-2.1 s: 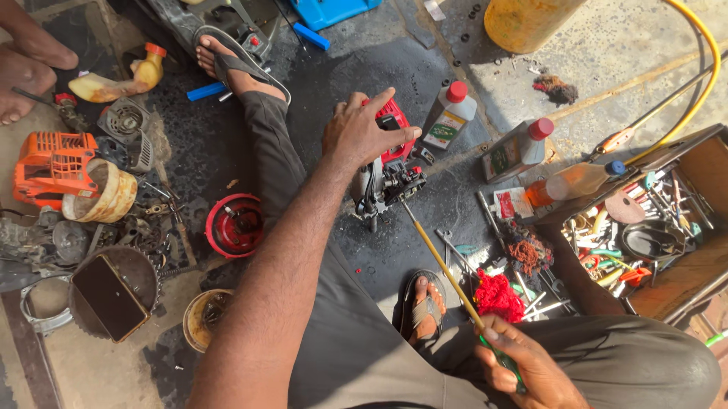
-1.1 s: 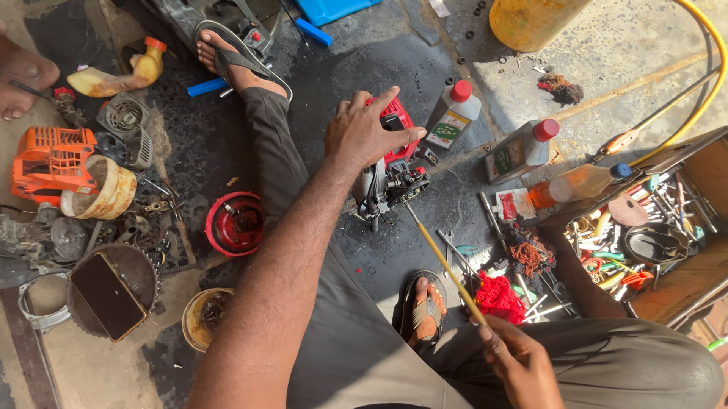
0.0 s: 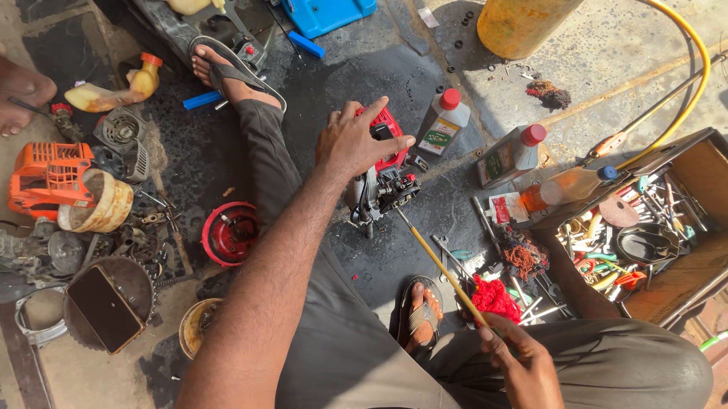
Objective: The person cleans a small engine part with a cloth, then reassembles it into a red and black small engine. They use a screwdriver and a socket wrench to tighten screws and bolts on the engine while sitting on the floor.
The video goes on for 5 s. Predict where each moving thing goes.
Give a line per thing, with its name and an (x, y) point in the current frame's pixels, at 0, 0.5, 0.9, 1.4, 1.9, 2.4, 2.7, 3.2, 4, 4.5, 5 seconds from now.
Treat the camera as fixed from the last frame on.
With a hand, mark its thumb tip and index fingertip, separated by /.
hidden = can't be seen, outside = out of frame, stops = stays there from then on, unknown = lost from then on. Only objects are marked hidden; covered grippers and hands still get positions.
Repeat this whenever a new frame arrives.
right hand: (481, 335)/(472, 326) (480, 337)/(461, 331) (481, 329)/(463, 330) (475, 336)/(460, 335) (467, 342)/(458, 337) (486, 334)/(461, 336) (472, 341)/(463, 336) (472, 331)/(459, 329) (468, 340)/(471, 321) stops

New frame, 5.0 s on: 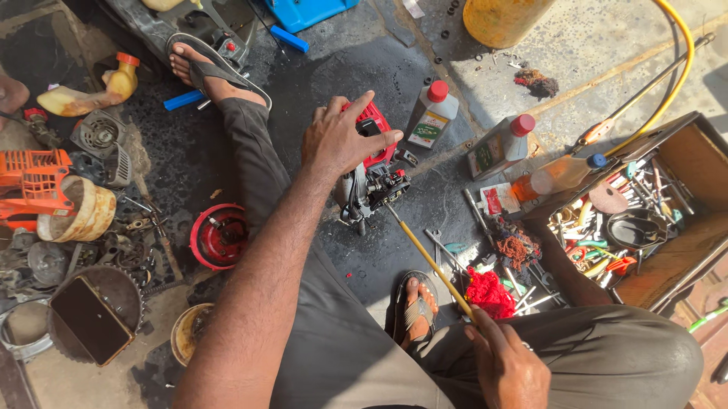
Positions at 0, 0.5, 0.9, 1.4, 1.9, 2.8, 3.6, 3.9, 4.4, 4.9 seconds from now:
long screwdriver with yellow shaft and green handle: (454, 291) (454, 291) (444, 296) (438, 295) (460, 300) (459, 296) (458, 293) (457, 292) (463, 285) (455, 270)
left hand: (398, 143)/(366, 96) (398, 142)/(366, 96) (398, 143)/(365, 96) (395, 140)/(364, 94) (398, 149)/(365, 101) (398, 146)/(365, 99) (397, 145)/(365, 99) (397, 144)/(365, 98) (399, 138)/(368, 99) (400, 112)/(376, 102)
right hand: (464, 337)/(468, 319) (468, 333)/(478, 306) (474, 333)/(458, 319) (466, 323)/(443, 312) (476, 332)/(468, 313) (474, 326)/(470, 309) (472, 323)/(471, 309) (473, 321)/(470, 308) (473, 330)/(484, 305) (483, 305)/(462, 298)

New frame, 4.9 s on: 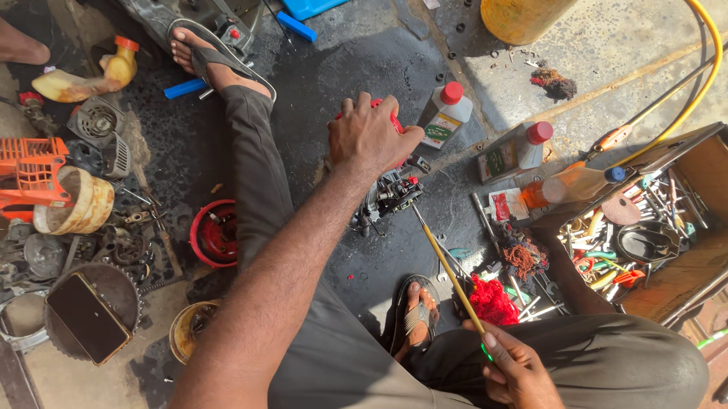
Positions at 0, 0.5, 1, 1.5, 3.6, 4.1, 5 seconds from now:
long screwdriver with yellow shaft and green handle: (461, 293) (656, 362) (510, 300) (472, 273) hidden (478, 243) (478, 243)
gray-handled screwdriver: hidden hidden hidden hidden (558, 279) (704, 315) (386, 270)
red and black small engine: (380, 170) (374, 188) (342, 175) stops
left hand: (413, 129)/(387, 115) (417, 136)/(381, 115) (292, 200)/(265, 201) (282, 280)/(234, 252) (287, 285)/(232, 267) (286, 308)/(233, 283) (372, 249)/(382, 237)
right hand: (489, 334)/(466, 322) outside/(653, 388) (551, 381)/(561, 369) (517, 337)/(527, 324) (582, 309)/(580, 273) (658, 366)/(669, 342) (381, 293)/(398, 276)

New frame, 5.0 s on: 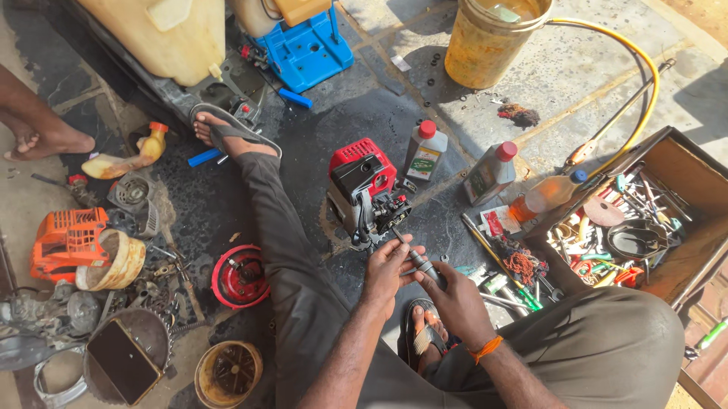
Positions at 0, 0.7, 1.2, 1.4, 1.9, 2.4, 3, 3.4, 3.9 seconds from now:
gray-handled screwdriver: (419, 260) (422, 256) (416, 242) (416, 237) (412, 234) (413, 236) (408, 232) (429, 239) (428, 238)
red and black small engine: (366, 191) (366, 191) (374, 186) (374, 180) (373, 177) (373, 178) (370, 173) (374, 188) (376, 188)
left hand: (403, 244)/(410, 236) (380, 197)/(371, 196) (385, 142)/(371, 132) (386, 137)/(369, 126) (382, 131)/(367, 122) (383, 133)/(367, 122) (382, 131)/(367, 119) (386, 140)/(366, 131) (388, 140)/(367, 131)
right hand: (418, 277)/(430, 267) (417, 271)/(433, 259) (415, 257)/(431, 250) (412, 254)/(430, 247) (412, 244)/(420, 247) (409, 251)/(432, 256) (415, 237)/(420, 262) (430, 253)/(443, 262) (427, 252)/(442, 256)

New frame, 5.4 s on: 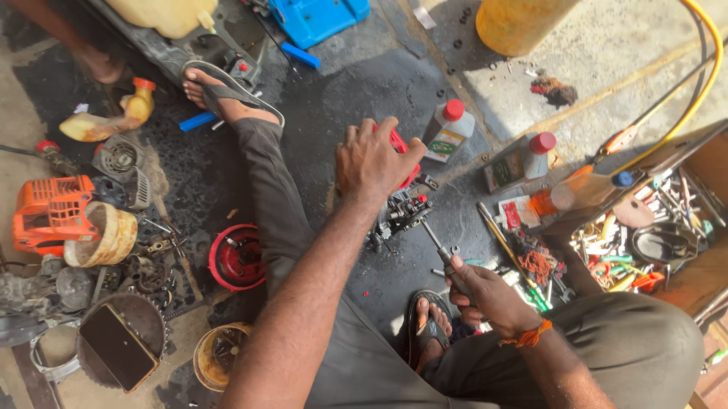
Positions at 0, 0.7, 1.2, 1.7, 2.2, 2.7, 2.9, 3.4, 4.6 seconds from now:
gray-handled screwdriver: (445, 254) (450, 257) (437, 243) (438, 243) (442, 279) (446, 272) (444, 268) (441, 264) (427, 255)
red and black small engine: (389, 191) (371, 209) (361, 192) (359, 185) (376, 210) (380, 206) (381, 204) (381, 202) (371, 186)
left hand: (412, 143)/(389, 124) (387, 156)/(360, 140) (371, 146)/(354, 133) (373, 142)/(357, 129) (387, 159)/(370, 146) (389, 156)/(374, 144) (389, 156)/(374, 143) (389, 154)/(372, 141) (388, 137)/(370, 122)
right hand: (455, 265)/(455, 289) (442, 269)/(476, 272) (424, 252)/(458, 264) (421, 262)/(452, 271) (441, 303)/(459, 293) (443, 295)/(463, 277) (442, 293)/(461, 273) (438, 285)/(463, 279) (421, 274)/(448, 276)

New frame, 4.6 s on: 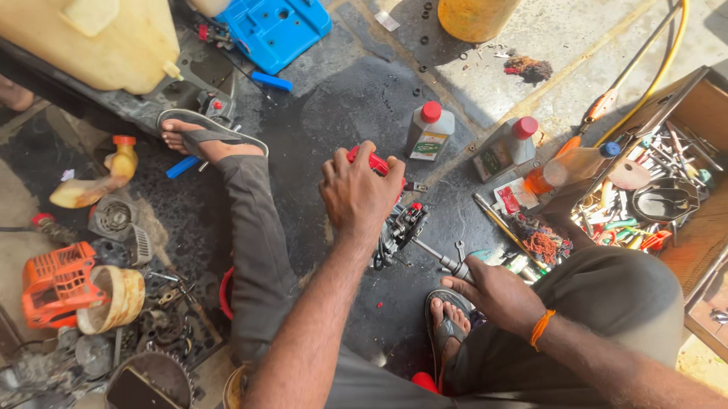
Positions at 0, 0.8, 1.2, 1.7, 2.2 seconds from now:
gray-handled screwdriver: (448, 262) (469, 261) (465, 260) (458, 250) (454, 247)
red and black small engine: (381, 208) (392, 219) (391, 217) (386, 208) (379, 201)
right hand: (446, 284)/(472, 279) (469, 280)/(492, 280) (465, 285)/(484, 269) (449, 271)/(487, 268) (448, 268)/(472, 269)

